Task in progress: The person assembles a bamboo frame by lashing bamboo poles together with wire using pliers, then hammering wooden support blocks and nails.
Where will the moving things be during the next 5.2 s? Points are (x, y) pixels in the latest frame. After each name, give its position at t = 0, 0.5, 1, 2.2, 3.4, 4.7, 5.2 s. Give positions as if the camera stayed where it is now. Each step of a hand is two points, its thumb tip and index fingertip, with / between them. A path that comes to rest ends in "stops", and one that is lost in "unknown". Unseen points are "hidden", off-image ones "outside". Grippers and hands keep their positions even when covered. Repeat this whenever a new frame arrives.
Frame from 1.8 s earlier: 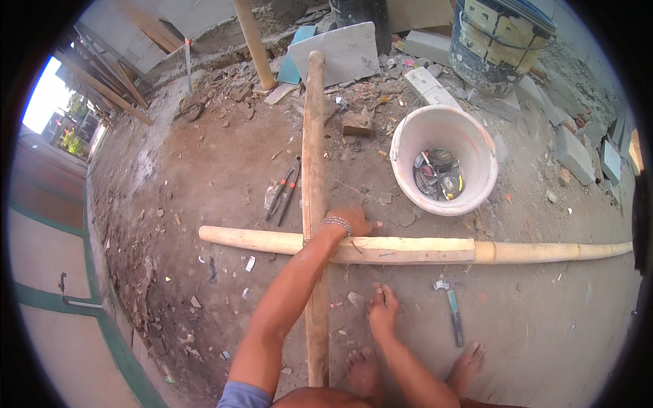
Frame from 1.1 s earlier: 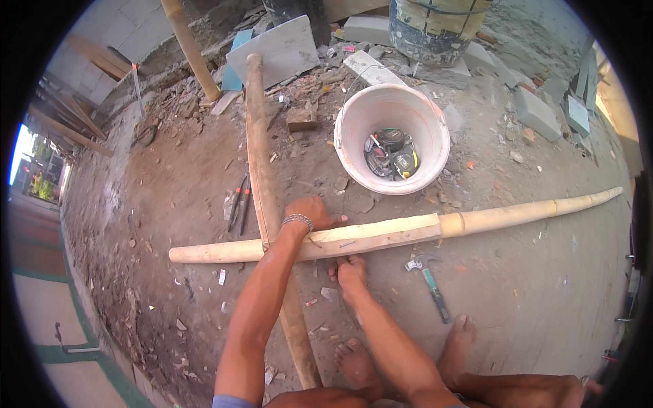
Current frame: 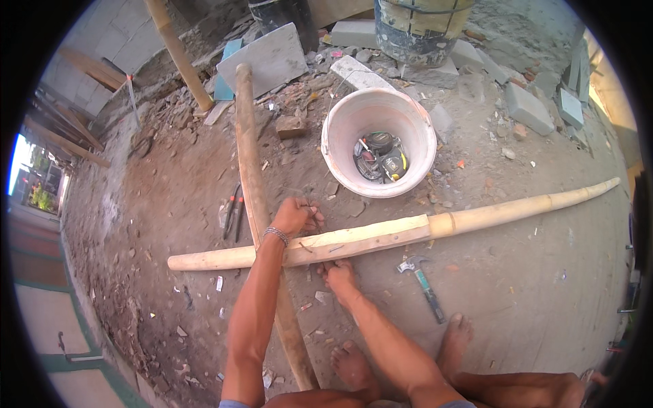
length of thin dark tie wire: (318, 245) (315, 234) (309, 270) (329, 272) (323, 270) (316, 278) (316, 283)
left hand: (314, 211)/(317, 209) (305, 211)/(310, 200) (303, 230)/(308, 228) (312, 195)/(316, 191) (304, 175)/(308, 169) (319, 181)/(326, 167) (324, 181)/(334, 185)
right hand: (323, 259)/(319, 263) (320, 263)/(316, 262) (314, 275)/(311, 268) (309, 184)/(310, 181) (310, 178)/(313, 174) (320, 164)/(320, 162) (323, 165)/(320, 156)

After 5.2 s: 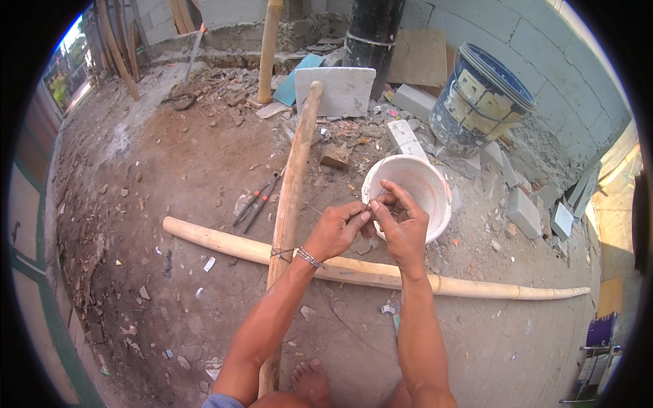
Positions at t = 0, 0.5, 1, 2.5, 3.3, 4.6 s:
length of thin dark tie wire: (329, 294) (332, 293) (329, 293) (324, 214) (232, 8) (264, 167)
left hand: (367, 214)/(371, 221) (371, 209)/(371, 219) (372, 210)/(374, 217) (293, 86)/(315, 90) unknown
right hand: (377, 202)/(377, 194) (378, 209)/(377, 202) (381, 200)/(380, 193) (356, 231)/(389, 205) (317, 50)/(328, 79) (423, 260)/(419, 254)

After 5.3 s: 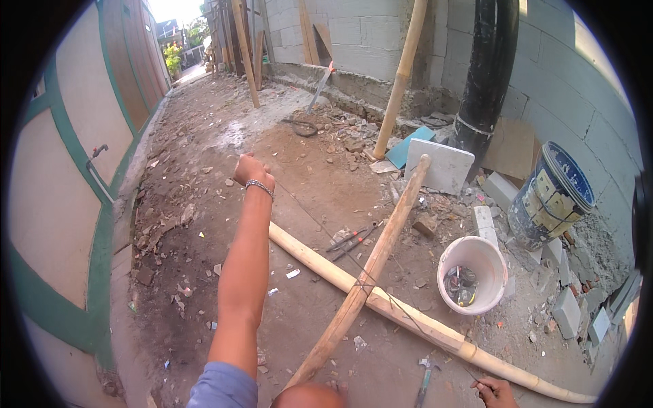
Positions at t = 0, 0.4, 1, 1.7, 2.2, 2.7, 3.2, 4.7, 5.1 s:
length of thin dark tie wire: (362, 270) (402, 355) (386, 350) (387, 327) (391, 315) (391, 302) (394, 303) (417, 290) (412, 289)
left hand: (244, 156)/(251, 152) (369, 290)/(377, 298) (378, 339)/(379, 339) (398, 285)/(388, 283) (391, 307)/(382, 301) (389, 284)/(387, 282) (377, 305)/(386, 298) (384, 303)/(383, 299) (394, 296)/(389, 298)
right hand: (479, 389)/(476, 383) outside (374, 360)/(373, 357) (379, 332)/(378, 325) (379, 319)/(378, 316) (365, 320)/(366, 317) (366, 325)/(361, 328) (378, 312)/(376, 316) (377, 312)/(378, 311)

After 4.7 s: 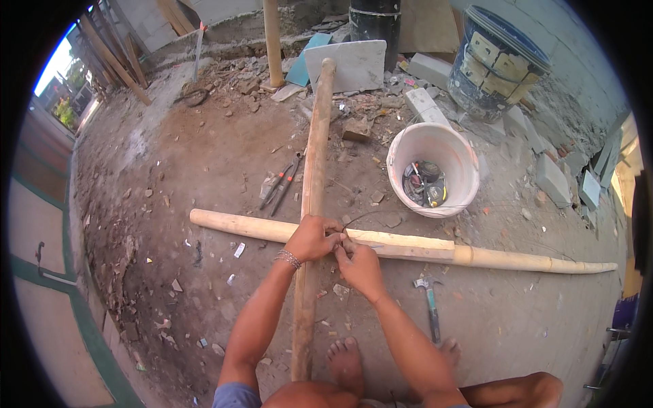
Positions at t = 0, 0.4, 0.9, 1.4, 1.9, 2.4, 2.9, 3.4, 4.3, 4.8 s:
length of thin dark tie wire: (367, 215) (362, 215) (351, 234) (355, 223) (344, 239) (355, 242) (355, 242) (355, 242) (342, 234) (339, 238)
pliers with black and orange handles: (283, 182) (283, 182) (283, 182) (283, 182) (283, 182) (290, 178) (242, 184) (368, 268) (433, 288) (389, 232)
left hand: (343, 237)/(341, 233) (351, 225)/(347, 229) (346, 219)/(341, 226) (339, 254)/(339, 250) (350, 253)/(346, 243) (287, 200)/(275, 188) (257, 192)/(242, 195) (371, 310)/(365, 283) (346, 244)/(348, 237) (345, 246)/(349, 236)
right hand: (342, 251)/(342, 254) (341, 250)/(342, 247) (350, 255)/(352, 249) (358, 243)/(362, 240) (355, 226)/(354, 210) (419, 220)/(425, 210) (381, 264)/(389, 260) (355, 293)/(358, 275) (442, 299)/(447, 289) (415, 240)/(418, 229)

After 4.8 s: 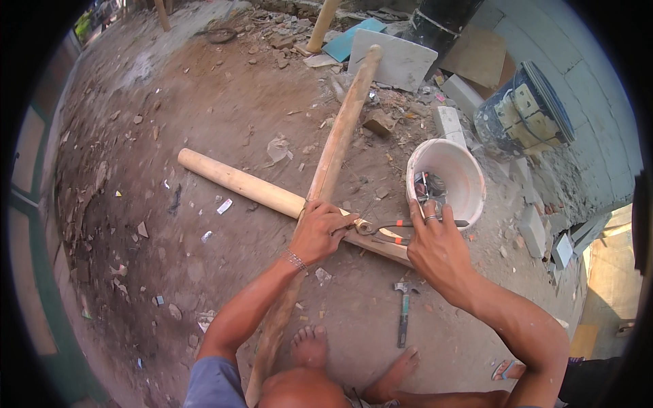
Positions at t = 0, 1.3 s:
right hand: (422, 246)/(427, 237) (415, 236)/(419, 222)

